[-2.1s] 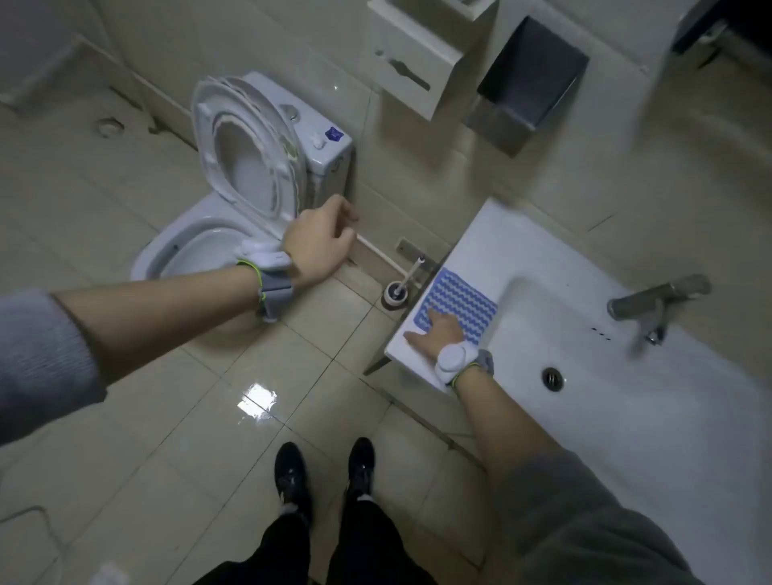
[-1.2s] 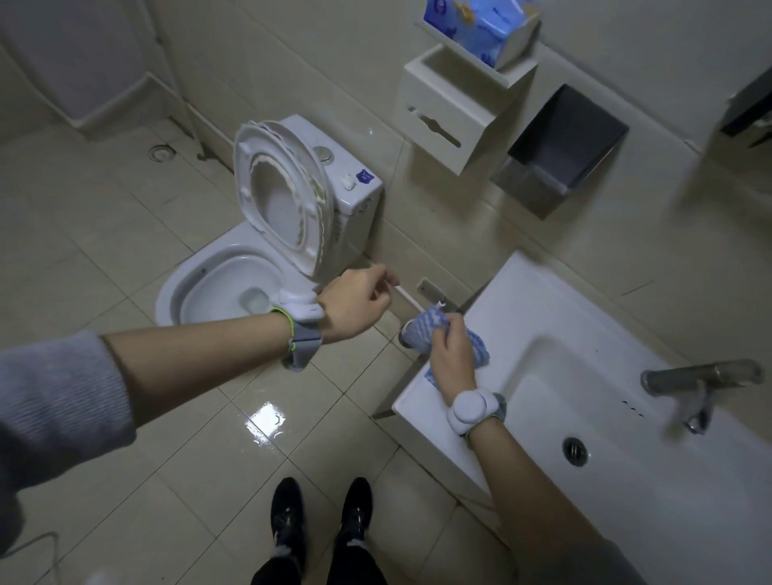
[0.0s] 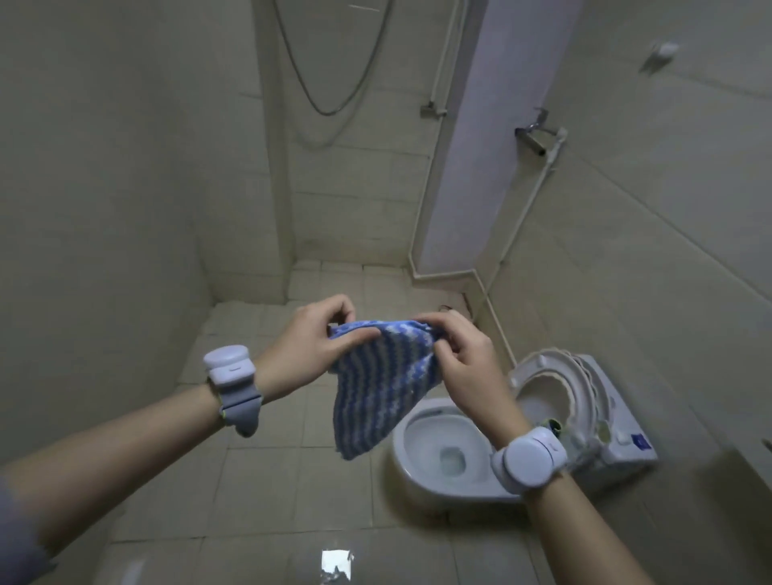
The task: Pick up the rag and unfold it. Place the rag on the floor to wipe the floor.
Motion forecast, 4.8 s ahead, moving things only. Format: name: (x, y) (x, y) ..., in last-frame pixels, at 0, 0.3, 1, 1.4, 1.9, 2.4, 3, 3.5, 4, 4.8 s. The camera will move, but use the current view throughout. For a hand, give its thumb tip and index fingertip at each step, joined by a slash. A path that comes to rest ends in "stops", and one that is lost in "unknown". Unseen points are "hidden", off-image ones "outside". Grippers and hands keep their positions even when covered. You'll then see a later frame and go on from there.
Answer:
blue and white zigzag rag: (381, 376) (326, 361) (304, 179) (258, 178) (318, 157) (327, 139) (335, 215) (335, 254) (332, 287) (323, 272)
left hand: (378, 326)/(344, 331) (325, 301)/(314, 324) (299, 173)/(296, 180) (262, 150)/(256, 153) (305, 151)/(305, 145) (315, 135)/(313, 132) (318, 208)/(317, 206) (316, 255)/(317, 254) (327, 285)/(326, 284) (321, 270)/(316, 265)
right hand: (441, 343)/(410, 323) (365, 325)/(355, 322) (297, 185)/(306, 192) (289, 171)/(281, 163) (335, 153)/(337, 149) (351, 141)/(346, 136) (352, 213)/(350, 215) (351, 262)/(351, 264) (340, 290)/(342, 287) (323, 272)/(329, 269)

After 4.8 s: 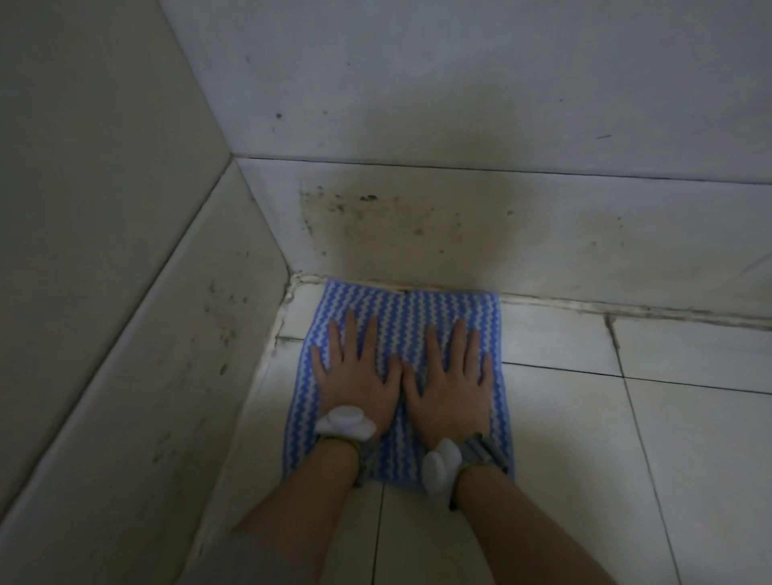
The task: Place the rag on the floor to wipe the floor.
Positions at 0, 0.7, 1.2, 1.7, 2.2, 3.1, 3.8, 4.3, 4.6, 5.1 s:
blue and white zigzag rag: (402, 374) (388, 391) (425, 501) (483, 427) (517, 374) (609, 552) (629, 432) (674, 396) (751, 528) outside
left hand: (394, 354)/(370, 316) (371, 377)/(349, 342) (404, 493)/(377, 435) (475, 426)/(442, 371) (511, 361)/(486, 315) (625, 560)/(605, 491) (648, 452)/(621, 397) (679, 404)/(643, 349) outside/(733, 481) outside
right hand: (405, 362)/(434, 333) (391, 384)/(402, 349) (444, 533)/(453, 479) (504, 419)/(506, 386) (537, 359)/(540, 319) (644, 547)/(648, 496) (643, 412)/(640, 375) (704, 380)/(709, 348) outside outside

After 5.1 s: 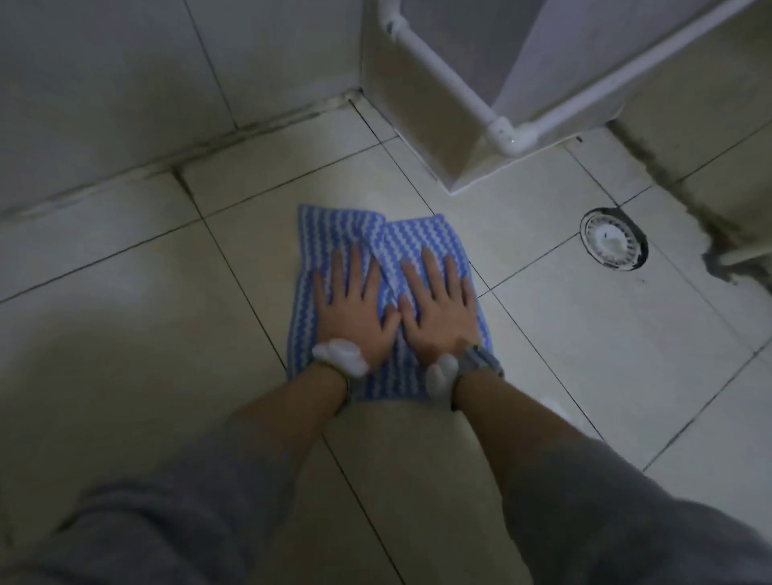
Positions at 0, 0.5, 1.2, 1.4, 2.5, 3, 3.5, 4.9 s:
blue and white zigzag rag: (388, 304) (374, 190) (415, 282) (454, 326) (516, 236) (574, 337) (677, 386) (713, 453)
left hand: (391, 302)/(370, 262) (375, 181)/(368, 151) (423, 295)/(402, 252) (464, 349)/(445, 299) (518, 233)/(522, 198) (582, 337)/(568, 285) (686, 389)/(691, 337) (720, 467)/(732, 420)
right hand: (405, 298)/(411, 260) (385, 182)/(390, 155) (434, 271)/(446, 238) (476, 326)/(487, 289) (528, 224)/(546, 201) (596, 348)/(625, 328) (709, 402)/(743, 393) (720, 468)/(757, 454)

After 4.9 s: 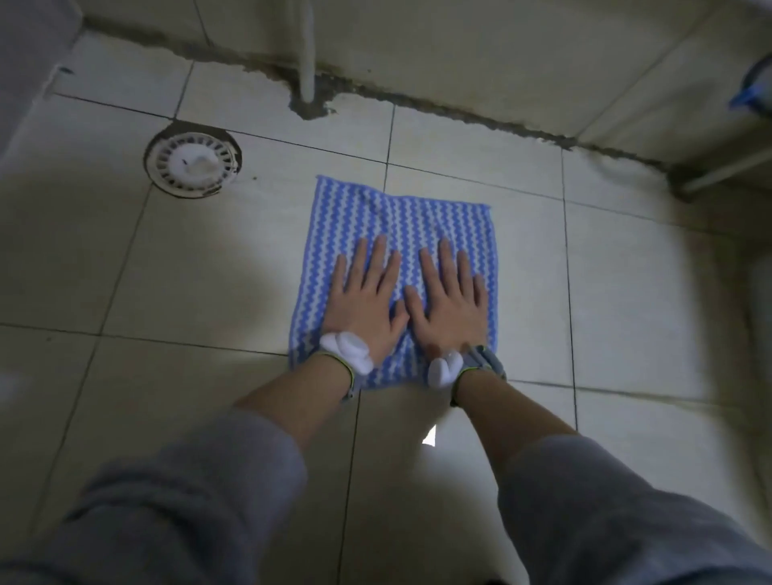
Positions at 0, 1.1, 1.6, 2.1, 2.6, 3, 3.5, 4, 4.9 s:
blue and white zigzag rag: (401, 283) (476, 262) (525, 199) (540, 205) (557, 322) (557, 376) (546, 387) (639, 389) outside
left hand: (403, 296)/(390, 247) (480, 258)/(489, 218) (527, 194)/(532, 158) (525, 197)/(523, 161) (552, 325)/(551, 274) (547, 374)/(569, 323) (564, 367)/(588, 337) (649, 367)/(677, 328) outside
right hand: (412, 290)/(431, 251) (496, 261)/(515, 235) (546, 194)/(558, 169) (564, 211)/(576, 186) (578, 333)/(604, 311) (565, 403)/(601, 389) (550, 385)/(572, 386) (659, 400)/(698, 402) outside

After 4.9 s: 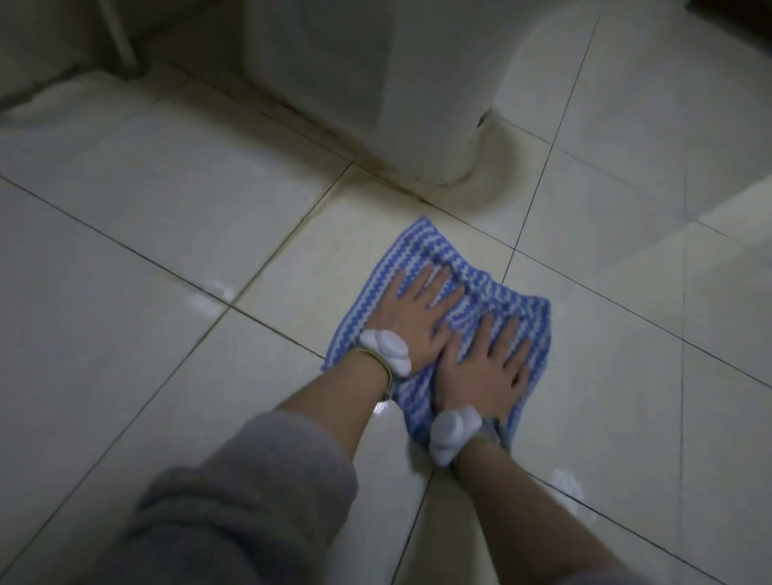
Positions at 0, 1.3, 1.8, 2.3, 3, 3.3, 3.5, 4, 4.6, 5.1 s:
blue and white zigzag rag: (446, 338) outside outside outside outside outside outside hidden outside outside
left hand: (450, 324)/(459, 284) outside outside outside outside unknown
right hand: (455, 335)/(486, 318) outside outside outside outside unknown

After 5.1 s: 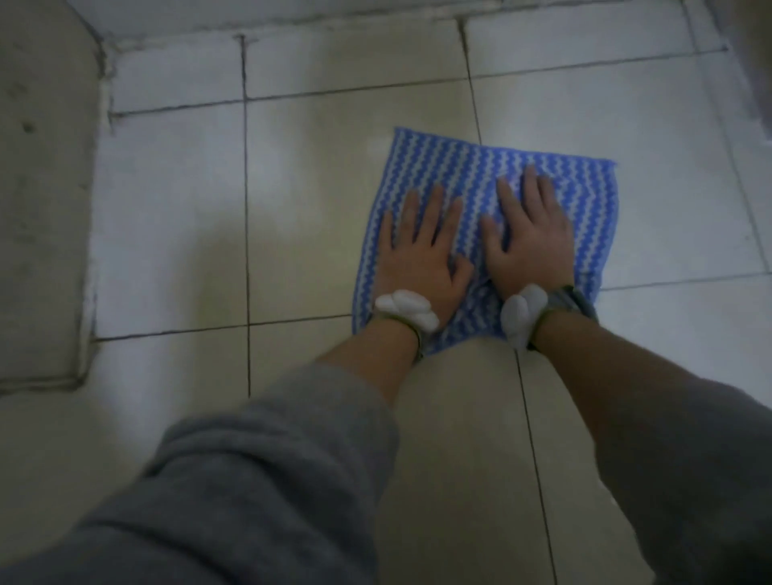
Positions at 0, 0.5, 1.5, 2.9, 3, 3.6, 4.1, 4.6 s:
blue and white zigzag rag: (480, 239) (433, 300) (296, 366) (226, 309) (213, 342) (201, 355) (206, 348) (210, 355)
left hand: (457, 254)/(449, 201) (402, 323)/(397, 265) (266, 361)/(243, 303) (194, 318)/(185, 270) (186, 361)/(168, 317) (165, 374)/(150, 326) (174, 369)/(156, 322) (173, 376)/(159, 324)
right hand: (485, 215)/(504, 183) (436, 292)/(454, 243) (303, 343)/(331, 289) (208, 323)/(224, 276) (195, 355)/(210, 299) (185, 354)/(196, 302) (187, 343)/(196, 298) (190, 346)/(200, 301)

